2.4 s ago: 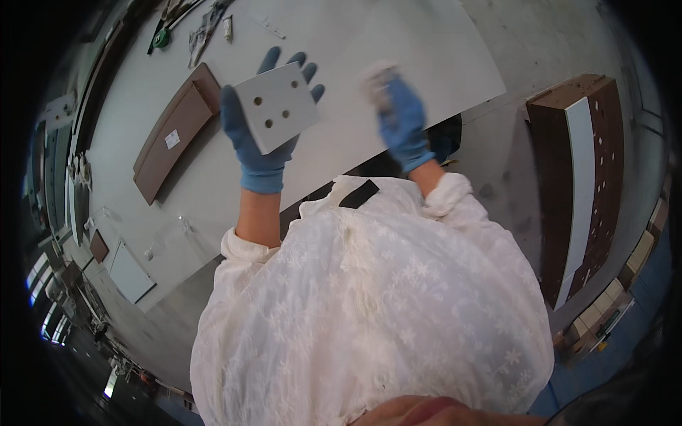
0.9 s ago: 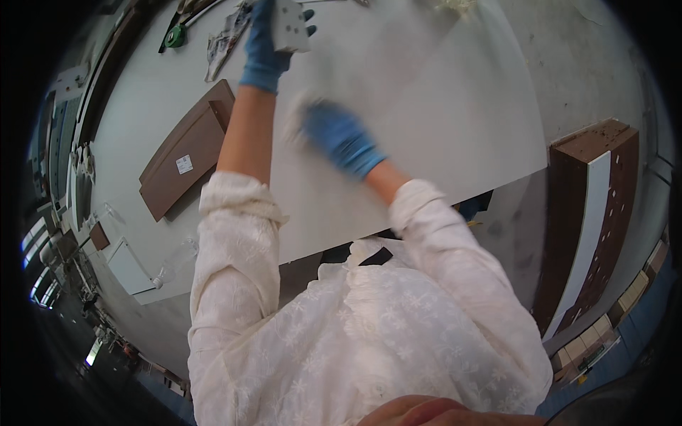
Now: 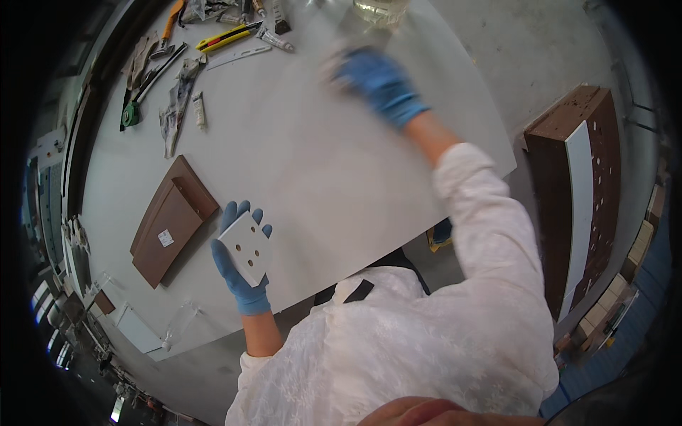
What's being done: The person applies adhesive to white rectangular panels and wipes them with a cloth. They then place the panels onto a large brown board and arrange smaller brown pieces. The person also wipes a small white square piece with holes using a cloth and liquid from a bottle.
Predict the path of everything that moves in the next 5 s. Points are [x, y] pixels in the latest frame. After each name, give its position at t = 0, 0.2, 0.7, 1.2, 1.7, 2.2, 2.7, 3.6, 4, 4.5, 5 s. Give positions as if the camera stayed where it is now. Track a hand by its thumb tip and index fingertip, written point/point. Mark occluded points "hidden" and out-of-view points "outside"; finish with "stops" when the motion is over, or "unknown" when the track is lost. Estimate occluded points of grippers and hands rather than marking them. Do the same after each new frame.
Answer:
small white square piece with holes: [247, 248] [257, 246] [295, 224] [313, 223] [252, 264] [199, 297] [208, 315] [215, 308] [261, 274] [369, 238] [376, 258]
crumpled off-white cloth: [339, 67] [516, 38] [516, 93] [506, 159] [535, 133] [334, 123] [429, 173] [439, 164] [455, 116] [372, 133] [372, 133]
left hand: [212, 241]/[233, 204] [221, 236]/[243, 203] [256, 206]/[286, 176] [274, 197]/[307, 170] [208, 257]/[238, 216] [163, 304]/[178, 261] [178, 322]/[189, 286] [186, 313]/[201, 277] [212, 272]/[250, 224] [342, 238]/[326, 206] [334, 288]/[335, 253]
right hand: [348, 83]/[344, 76] [497, 38]/[493, 29] [487, 55]/[493, 37] [495, 177]/[495, 162] [536, 137]/[533, 133] [330, 140]/[325, 139] [436, 181]/[426, 166] [396, 143]/[398, 133] [457, 112]/[461, 87] [388, 240]/[358, 218] [402, 263]/[380, 240]

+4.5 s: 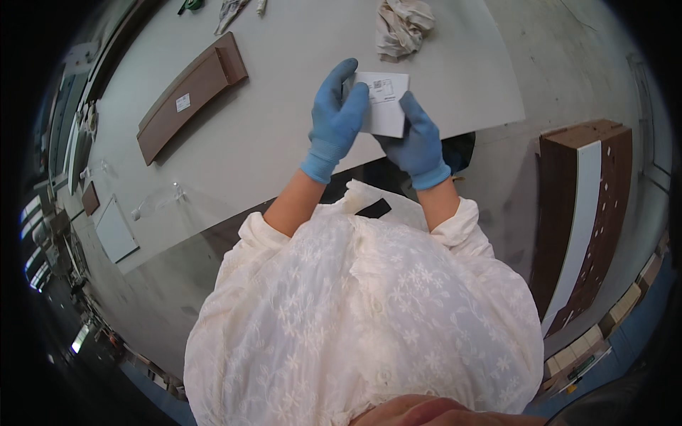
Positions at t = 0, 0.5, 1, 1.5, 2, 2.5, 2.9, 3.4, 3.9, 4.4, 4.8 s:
small white square piece with holes: [383, 102] [384, 112] [341, 111] [357, 101] [325, 116] [308, 119] stops
crumpled off-white cloth: [404, 28] [404, 28] [404, 28] [404, 28] [403, 17] [388, 50] [261, 140] [393, 216] [400, 211] [271, 165] [247, 163]
clear plastic bottle with white cap: [160, 200] [160, 200] [160, 200] [160, 200] [160, 200] [160, 200] [160, 200] [160, 200] [160, 200] [160, 200] [201, 188]
left hand: [360, 83]/[353, 63] [340, 116]/[349, 96] [307, 111]/[336, 89] [320, 101]/[346, 83] [316, 110]/[313, 111] [298, 120]/[285, 111] [272, 139]/[243, 114] [317, 183]/[294, 124] [291, 180]/[293, 159] [167, 184]/[148, 196] [221, 188]/[212, 163]
right hand: [400, 96]/[376, 86] [411, 110]/[393, 94] [406, 116]/[411, 74] [425, 87]/[420, 65] [374, 31]/[386, 9] [406, 45]/[396, 33] [273, 130]/[264, 118] [402, 214]/[408, 197] [412, 213]/[417, 195] [283, 156]/[278, 136] [257, 156]/[258, 134]

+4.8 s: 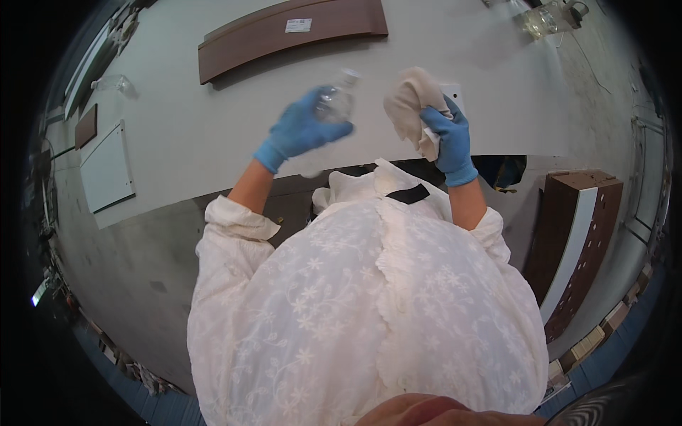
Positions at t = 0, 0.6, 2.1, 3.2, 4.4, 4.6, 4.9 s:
small white square piece with holes: [451, 95] [451, 95] [451, 95] [442, 103] [444, 109] [429, 102] [423, 100]
crumpled off-white cloth: [417, 109] [461, 124] [463, 101] [460, 87] [490, 76] [494, 95] [443, 104]
clear plastic bottle with white cap: [330, 115] [402, 147] [343, 87] stops
left hand: [342, 127]/[327, 98] [441, 142]/[417, 139] [410, 131]/[380, 101] [445, 123]/[433, 83] [426, 119]/[437, 86] [416, 119]/[420, 78] [421, 128]/[411, 84]
right hand: [425, 108]/[421, 89] [465, 124]/[454, 111] [450, 122]/[454, 101] [453, 109]/[448, 94] [482, 77]/[483, 72] [486, 102]/[491, 90] [436, 120]/[433, 104]

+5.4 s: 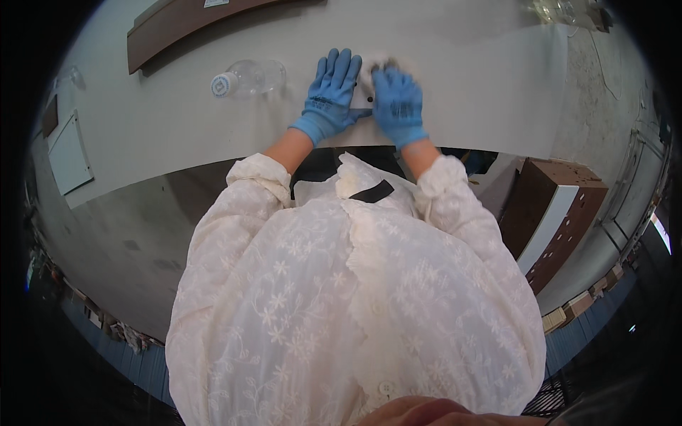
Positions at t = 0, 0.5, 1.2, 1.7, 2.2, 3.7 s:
small white square piece with holes: [364, 92] [352, 81] [350, 87] [355, 83] [362, 84] [350, 93]
crumpled off-white cloth: [388, 70] [377, 74] [373, 70] [383, 76] [412, 104] [398, 95]
left hand: [367, 110]/[359, 57] [371, 112]/[334, 66] [370, 107]/[332, 61] [371, 108]/[333, 62] [368, 109]/[338, 60] [361, 114]/[319, 77]
right hand: [380, 81]/[379, 69] [380, 94]/[371, 76] [370, 88]/[360, 77] [375, 91]/[367, 81] [409, 120]/[404, 103] [392, 113]/[387, 104]

